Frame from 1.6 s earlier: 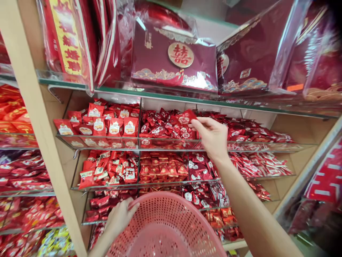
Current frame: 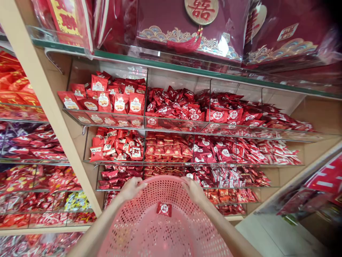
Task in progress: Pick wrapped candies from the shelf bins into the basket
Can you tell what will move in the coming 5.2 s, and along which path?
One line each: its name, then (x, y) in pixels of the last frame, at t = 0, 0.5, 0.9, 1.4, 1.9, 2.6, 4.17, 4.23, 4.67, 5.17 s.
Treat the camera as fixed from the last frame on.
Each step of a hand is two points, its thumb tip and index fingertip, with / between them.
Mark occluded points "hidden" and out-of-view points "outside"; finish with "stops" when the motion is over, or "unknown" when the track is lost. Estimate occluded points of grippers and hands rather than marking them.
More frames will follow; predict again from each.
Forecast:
pink plastic basket: (163, 227) (159, 223) (158, 220) (155, 226) (151, 234) (165, 229) (165, 237) (165, 238) (163, 237) (163, 221)
red wrapped candy: hidden hidden hidden hidden hidden hidden (167, 198) (168, 209) (161, 230) (163, 228)
left hand: (147, 183)/(140, 189) (163, 176)/(158, 182) (162, 178)/(156, 184) (156, 188)/(150, 192) (156, 193)/(151, 194) (167, 188)/(161, 188) (162, 187)/(159, 189) (163, 187)/(160, 189) (163, 186)/(160, 188) (162, 185)/(159, 186)
right hand: (183, 182)/(181, 177) (179, 186)/(176, 181) (180, 190)/(177, 182) (177, 199)/(173, 190) (177, 206)/(174, 196) (188, 194)/(183, 188) (175, 195)/(177, 198) (172, 206)/(176, 207) (166, 228)/(169, 227) (171, 203)/(174, 208)

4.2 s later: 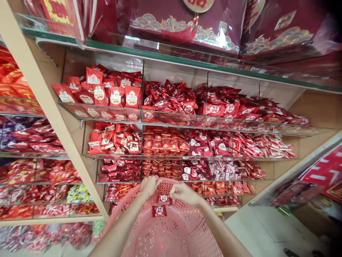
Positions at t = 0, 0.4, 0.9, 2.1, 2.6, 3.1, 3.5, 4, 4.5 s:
pink plastic basket: (162, 226) (161, 224) (161, 211) (162, 223) (161, 223) (162, 221) (164, 209) (164, 205) (164, 203)
red wrapped candy: (165, 199) (158, 218) stops
red wrapped candy: hidden hidden hidden (164, 185) (161, 202) stops
right hand: (169, 196)/(173, 197) (163, 217)/(166, 216) (168, 194)/(171, 198) (169, 178)/(168, 183) (167, 202)/(169, 201) (165, 204)/(167, 205) (174, 158)/(172, 158) (176, 109)/(182, 112) (186, 107)/(189, 115)

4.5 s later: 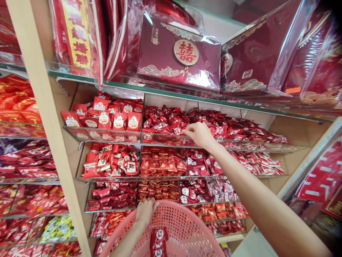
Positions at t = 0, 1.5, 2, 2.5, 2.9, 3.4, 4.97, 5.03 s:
pink plastic basket: (163, 234) outside outside outside (164, 241) (163, 241) outside outside
red wrapped candy: (179, 131) (179, 238) (175, 246) (173, 243) (172, 246) stops
red wrapped candy: hidden (186, 131) (186, 131) (186, 131) (186, 131) (187, 131) outside outside
right hand: (183, 130)/(186, 137) (182, 229)/(182, 234) (178, 240)/(175, 238) (180, 251)/(175, 238) (184, 148)/(182, 150) (193, 131)/(192, 131) (172, 255)/(171, 244) outside/(174, 249)

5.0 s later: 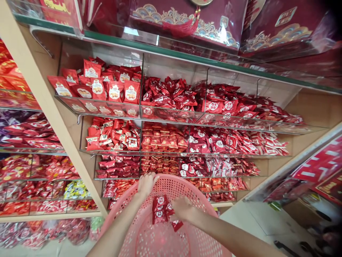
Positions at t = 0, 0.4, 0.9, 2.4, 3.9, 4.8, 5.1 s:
pink plastic basket: (163, 224) (162, 223) (161, 204) (162, 211) (161, 221) (163, 204) (163, 203)
red wrapped candy: (176, 222) (171, 221) (172, 216) stops
red wrapped candy: hidden hidden hidden (171, 156) (171, 201) stops
right hand: (171, 220)/(172, 209) (178, 232)/(175, 224) (170, 210)/(171, 203) (181, 148)/(183, 155) (172, 208)/(179, 211) (190, 109)/(190, 107) (187, 110)/(190, 109)

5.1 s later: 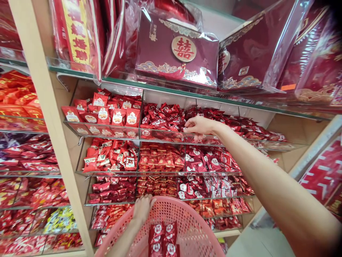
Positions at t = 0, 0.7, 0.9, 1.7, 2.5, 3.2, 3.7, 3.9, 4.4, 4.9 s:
pink plastic basket: (161, 233) (161, 234) (161, 237) outside (160, 245) (161, 228) (161, 226) (160, 230) (160, 251) outside
red wrapped candy: hidden hidden hidden hidden hidden hidden (184, 118) (174, 147) (177, 215) (169, 234)
right hand: (182, 132)/(184, 131) (183, 132)/(185, 132) (182, 132)/(184, 132) (164, 247)/(159, 232) (161, 203)/(159, 193) (183, 125)/(181, 122) (188, 119)/(187, 121) (187, 159)/(181, 152) (179, 218)/(178, 218) (172, 236)/(169, 237)

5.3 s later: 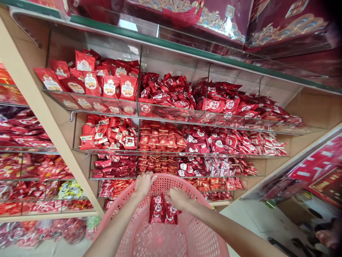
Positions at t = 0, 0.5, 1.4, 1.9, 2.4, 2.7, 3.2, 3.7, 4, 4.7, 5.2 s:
pink plastic basket: (160, 223) (160, 221) (160, 204) (160, 199) (160, 200) (160, 202) (161, 215) (160, 224) stops
red wrapped candy: hidden hidden (182, 102) (179, 100) (187, 96) (188, 124) (168, 172) (167, 184) (164, 195) (167, 200) (165, 201)
right hand: (168, 196)/(169, 199) (175, 194)/(170, 196) (189, 106)/(175, 99) (186, 105)/(174, 101) (193, 98)/(184, 86) (190, 129)/(179, 124) (172, 170)/(167, 174) (169, 186)/(169, 186) (164, 198)/(166, 201) (166, 205)/(162, 206) (160, 202)/(155, 205)

